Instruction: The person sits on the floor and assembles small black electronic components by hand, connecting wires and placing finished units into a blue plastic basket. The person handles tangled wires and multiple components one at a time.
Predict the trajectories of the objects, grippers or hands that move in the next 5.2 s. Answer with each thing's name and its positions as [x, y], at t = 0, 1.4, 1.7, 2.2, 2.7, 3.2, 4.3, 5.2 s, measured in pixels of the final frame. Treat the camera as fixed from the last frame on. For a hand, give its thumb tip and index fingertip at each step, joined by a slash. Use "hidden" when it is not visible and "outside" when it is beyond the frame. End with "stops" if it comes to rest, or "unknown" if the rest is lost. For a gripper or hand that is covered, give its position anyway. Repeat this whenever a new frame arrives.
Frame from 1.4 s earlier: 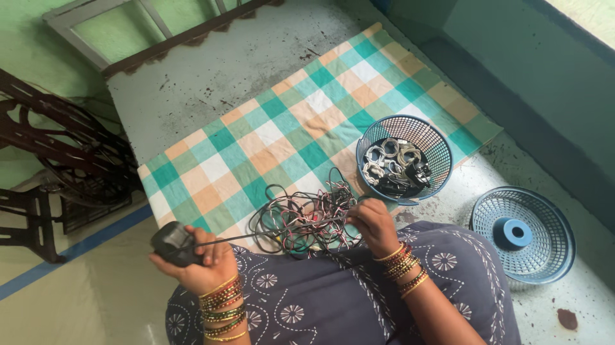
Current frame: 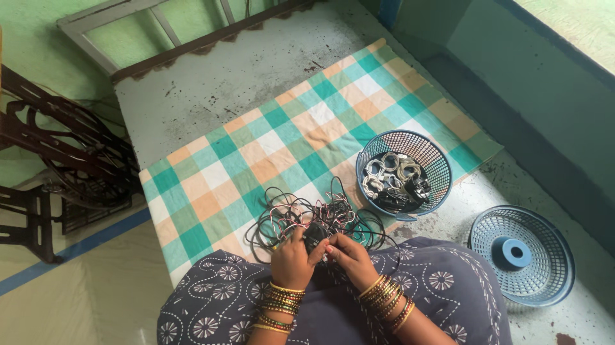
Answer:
black power adapter with cord: [315, 236] [321, 252] [324, 240] [320, 241] [322, 247] [321, 243] [318, 251] [316, 245]
left hand: [326, 240]/[304, 230] [307, 234]/[325, 259] [324, 239]/[323, 245] [310, 232]/[315, 255] [309, 234]/[323, 258] [323, 238]/[324, 249] [302, 231]/[326, 233] [312, 233]/[312, 238]
right hand: [327, 247]/[327, 251] [334, 260]/[322, 243] [333, 250]/[333, 243] [332, 247]/[332, 247] [335, 258]/[328, 241] [328, 250]/[333, 248] [333, 253]/[326, 230] [324, 252]/[324, 249]

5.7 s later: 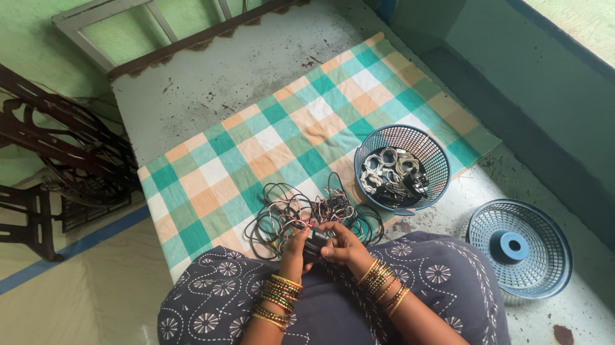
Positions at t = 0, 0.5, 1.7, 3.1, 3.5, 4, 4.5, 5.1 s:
left hand: [303, 228]/[313, 232] [308, 229]/[316, 235] [307, 228]/[324, 247] [318, 228]/[318, 240] [312, 225]/[314, 242] [310, 223]/[313, 239] [305, 226]/[319, 239] [303, 223]/[320, 241]
right hand: [322, 250]/[318, 231] [321, 248]/[319, 232] [327, 248]/[320, 226] [330, 239]/[332, 241] [329, 242]/[331, 244] [325, 241]/[330, 243] [327, 243]/[329, 236] [327, 241]/[324, 237]

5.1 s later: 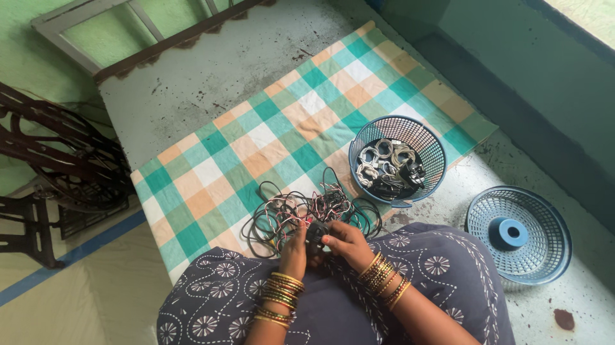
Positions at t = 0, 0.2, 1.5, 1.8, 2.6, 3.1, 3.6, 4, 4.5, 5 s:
black power adapter with cord: [315, 238] [318, 231] [317, 246] [319, 236] [269, 236] [273, 230] [298, 238] [305, 236] [309, 239] [312, 244]
left hand: [300, 222]/[318, 240] [332, 238]/[320, 232] [304, 231]/[327, 250] [305, 227]/[313, 237] [270, 258]/[276, 231] [271, 241]/[283, 223] [315, 246]/[297, 240] [320, 243]/[303, 241] [292, 226]/[312, 240] [301, 228]/[316, 242]
right hand: [325, 240]/[323, 235] [327, 234]/[331, 234] [327, 251]/[315, 231] [320, 244]/[321, 228] [316, 242]/[318, 234] [351, 225]/[347, 212] [354, 241]/[343, 228] [322, 254]/[324, 257] [325, 243]/[334, 248] [325, 250]/[318, 234]

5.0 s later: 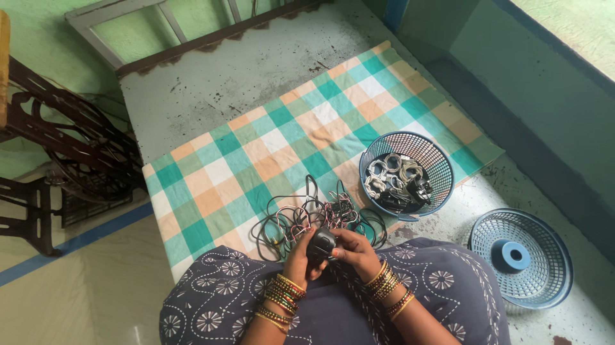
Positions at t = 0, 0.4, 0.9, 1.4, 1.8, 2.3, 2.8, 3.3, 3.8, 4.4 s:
left hand: [310, 228]/[323, 244] [310, 230]/[323, 245] [314, 232]/[333, 254] [326, 235]/[321, 241] [315, 231]/[319, 238] [308, 231]/[319, 243] [306, 232]/[322, 234] [321, 236]/[327, 240] [308, 235]/[319, 240] [321, 234]/[322, 237]
right hand: [332, 252]/[325, 236] [335, 250]/[328, 237] [337, 255]/[328, 244] [335, 239]/[330, 244] [334, 242]/[330, 246] [333, 247]/[336, 246] [335, 248]/[324, 239] [332, 246]/[338, 246] [330, 249]/[330, 248] [330, 246]/[327, 242]

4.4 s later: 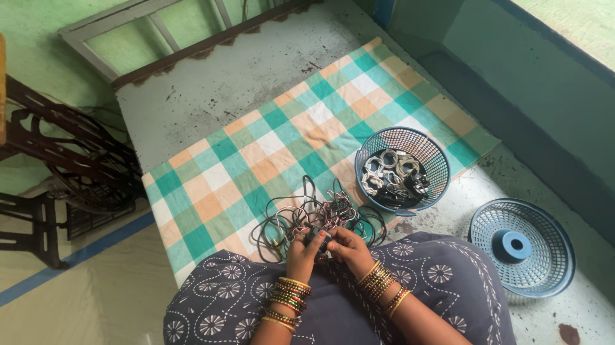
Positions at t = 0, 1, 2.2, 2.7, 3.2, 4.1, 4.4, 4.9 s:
left hand: [318, 233]/[320, 236] [308, 231]/[320, 231] [312, 229]/[318, 233] [309, 228]/[320, 234] [308, 232]/[322, 244] [308, 227]/[318, 234] [310, 227]/[319, 235] [312, 228]/[327, 248]

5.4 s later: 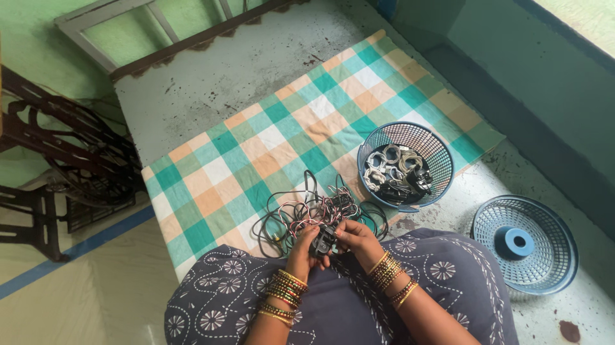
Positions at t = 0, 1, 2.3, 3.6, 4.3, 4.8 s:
black power adapter with cord: [324, 241] [318, 229] [300, 227] [333, 252] [324, 249] [321, 236]
left hand: [313, 228]/[325, 229] [330, 236]/[322, 221] [308, 227]/[295, 212] [345, 274]/[332, 225] [315, 239]/[333, 224] [308, 223]/[321, 222]
right hand: [338, 231]/[338, 236] [340, 231]/[332, 223] [331, 247]/[329, 231] [341, 248]/[334, 237] [331, 261]/[330, 232] [325, 249]/[334, 231]

